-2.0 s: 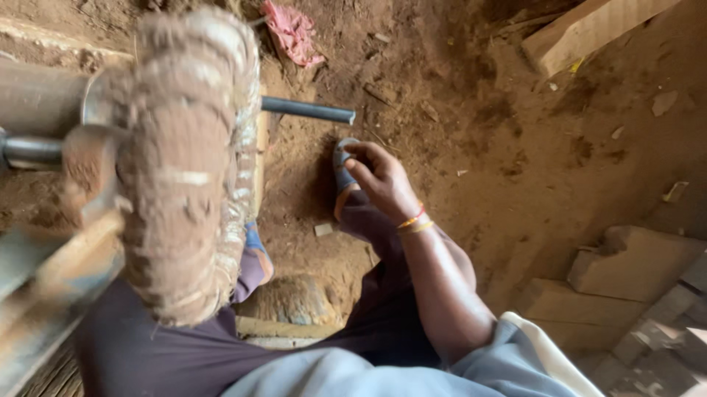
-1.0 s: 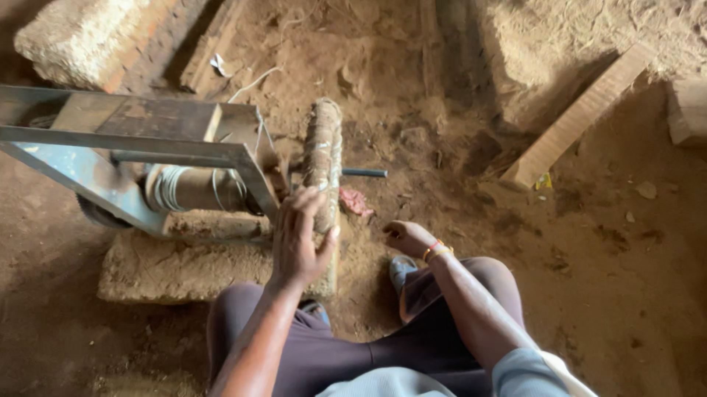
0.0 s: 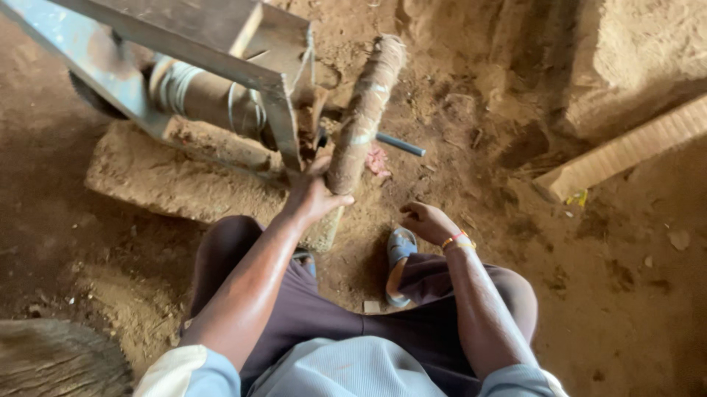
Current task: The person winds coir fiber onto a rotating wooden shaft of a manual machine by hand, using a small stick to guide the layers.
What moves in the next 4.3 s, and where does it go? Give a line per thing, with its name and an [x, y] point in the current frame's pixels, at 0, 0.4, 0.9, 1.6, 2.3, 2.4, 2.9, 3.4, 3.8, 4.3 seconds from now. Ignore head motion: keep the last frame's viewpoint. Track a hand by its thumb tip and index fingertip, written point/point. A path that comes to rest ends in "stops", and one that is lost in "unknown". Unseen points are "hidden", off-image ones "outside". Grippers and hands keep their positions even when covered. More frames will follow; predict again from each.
left hand: [354, 199]/[341, 163] [341, 174]/[326, 143] [357, 208]/[343, 173] [347, 215]/[327, 173] [347, 211]/[327, 178] [346, 210]/[326, 177] [352, 198]/[344, 175] [354, 200]/[339, 170] [353, 204]/[342, 182] [354, 201]/[344, 179]
right hand: [403, 223]/[403, 213] [405, 195]/[411, 180] [393, 200]/[401, 206] [489, 172]/[477, 147] [405, 191]/[422, 163] [405, 190]/[421, 164] [389, 203]/[400, 177] [380, 207]/[392, 202] [405, 192]/[413, 176] [434, 182]/[412, 174]

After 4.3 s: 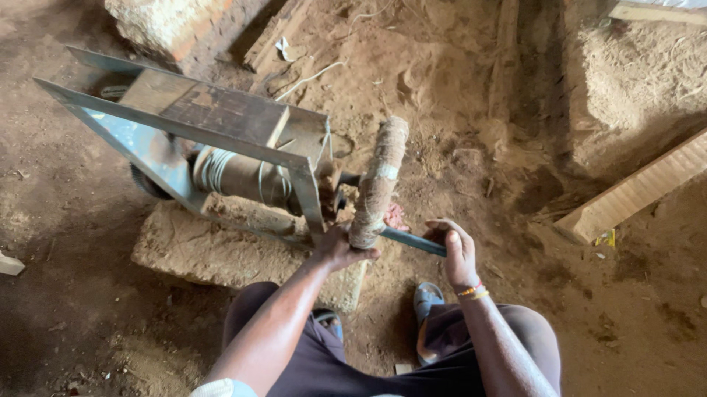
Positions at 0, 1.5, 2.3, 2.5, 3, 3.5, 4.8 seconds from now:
left hand: [377, 253]/[367, 231] [375, 253]/[367, 222] [375, 256]/[371, 215] [378, 263]/[365, 219] [361, 225]/[364, 199] [381, 253]/[378, 221] [374, 252]/[366, 222]
right hand: [452, 233]/[431, 225] [421, 219]/[433, 205] [382, 244]/[381, 222] [382, 233]/[381, 215] [397, 226]/[413, 195] [387, 257]/[397, 221] [404, 227]/[407, 210]

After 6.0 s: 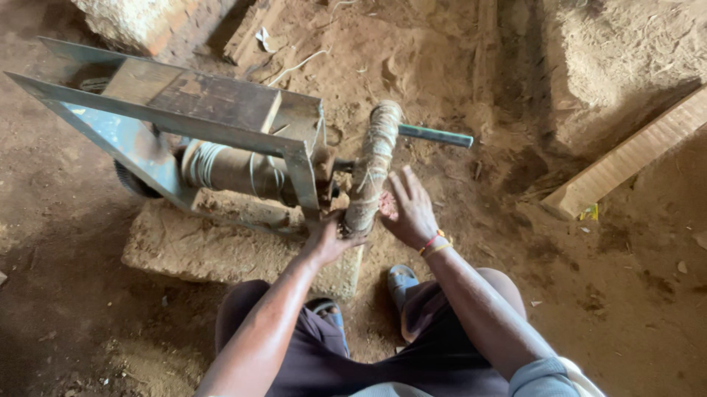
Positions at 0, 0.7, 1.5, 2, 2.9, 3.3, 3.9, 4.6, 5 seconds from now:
left hand: [367, 242]/[350, 209] [357, 236]/[352, 202] [349, 222]/[354, 195] [343, 218]/[349, 195] [366, 249]/[356, 221] [364, 242]/[353, 212] [369, 240]/[356, 210] stops
right hand: [380, 218]/[394, 173] [359, 236]/[356, 203] [374, 244]/[379, 203] [364, 249]/[359, 220] [373, 237]/[380, 192] [368, 247]/[372, 200] [378, 241]/[382, 221] [380, 218]/[383, 192] [385, 199]/[387, 173]

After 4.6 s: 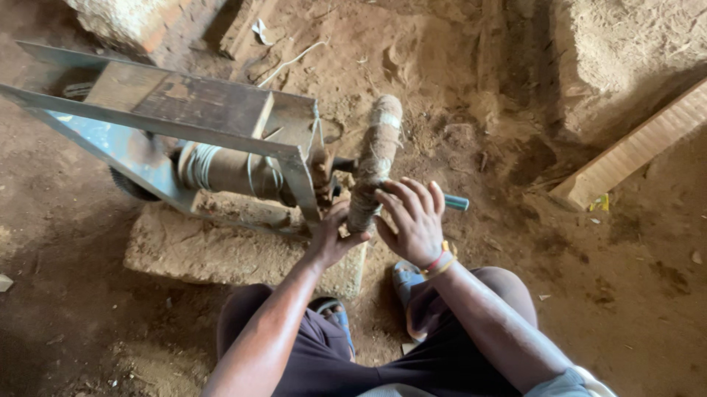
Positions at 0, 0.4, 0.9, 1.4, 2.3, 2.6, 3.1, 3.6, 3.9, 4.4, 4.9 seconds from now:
fiber-wrapped hand wheel with metal crank handle: [374, 163] [376, 165] [375, 164] [371, 162] [373, 159] [372, 165] [372, 166] [374, 165] [372, 164] [390, 166] [373, 169]
left hand: [369, 237]/[360, 213] [371, 239]/[357, 208] [368, 240]/[355, 212] [365, 233]/[358, 211] [365, 239]/[360, 197] [373, 244]/[355, 208] [358, 227]/[365, 213] [346, 211]/[363, 201] [344, 219]/[349, 208] [381, 244]/[366, 216] [355, 216]/[361, 205]
right hand: [379, 215]/[382, 188] [384, 195]/[386, 168] [395, 164]/[397, 126] [410, 193]/[415, 162] [371, 216]/[363, 193] [385, 202]/[387, 180] [378, 233]/[376, 201] [382, 240]/[382, 218] [390, 244]/[391, 230] [407, 239]/[396, 219] [397, 212]/[406, 175]

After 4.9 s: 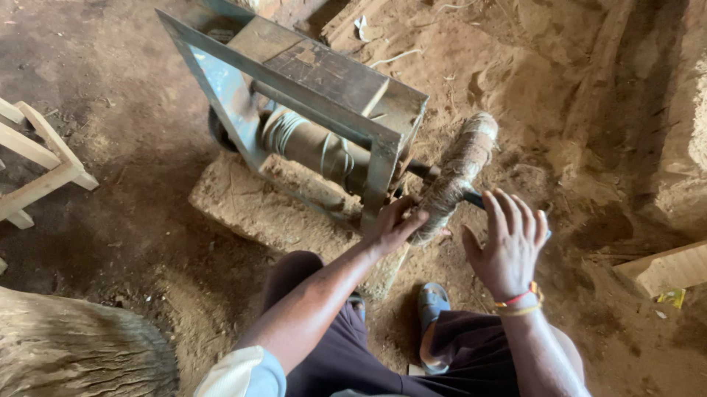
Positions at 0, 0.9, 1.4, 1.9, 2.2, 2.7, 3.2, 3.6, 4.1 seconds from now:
left hand: [422, 217]/[423, 211] [430, 262]/[429, 218] [431, 249]/[420, 218] [424, 231]/[430, 199] [430, 252]/[422, 202] [427, 248]/[415, 223] [431, 240]/[416, 218] [440, 244]/[429, 203] [434, 256]/[423, 210]
right hand: [466, 224]/[489, 192] [490, 185]/[523, 147] [453, 225]/[463, 190] [419, 245]/[422, 216] [462, 205]/[463, 182] [439, 251]/[437, 234] [439, 250]/[442, 223] [431, 242]/[431, 214] [449, 225]/[451, 195]

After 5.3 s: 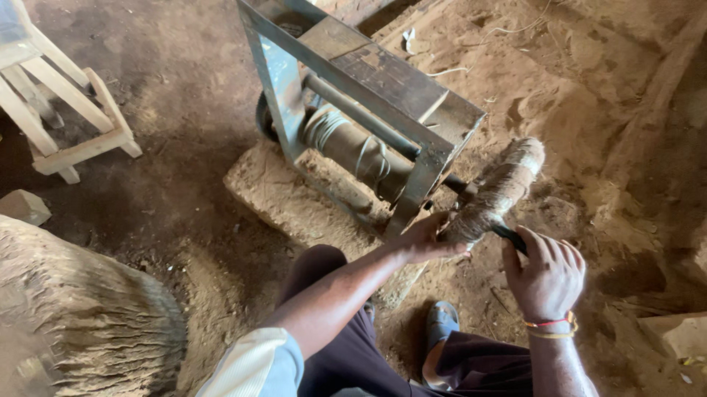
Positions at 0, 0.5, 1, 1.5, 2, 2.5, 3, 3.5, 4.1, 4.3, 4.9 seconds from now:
fiber-wrapped hand wheel with metal crank handle: [493, 194] [499, 198] [490, 201] [496, 204] [487, 195] [475, 197] [478, 195] [478, 196] [487, 198] [484, 195] [480, 193]
left hand: [463, 251]/[461, 220] [459, 270]/[460, 229] [453, 275]/[459, 233] [462, 263]/[460, 229] [454, 249]/[458, 211] [437, 268]/[438, 230] [442, 260]/[440, 235] [450, 225]/[455, 203] [441, 266]/[439, 222] [447, 261]/[447, 230] [443, 257]/[444, 223]
right hand: [507, 238]/[521, 229] [556, 207]/[558, 212] [535, 199]/[569, 175] [479, 254]/[496, 217] [441, 263]/[450, 229] [480, 230]/[471, 211] [460, 263]/[477, 233] [446, 265]/[460, 244] [480, 255]/[491, 241] [505, 236]/[519, 225] [518, 214]/[537, 195]

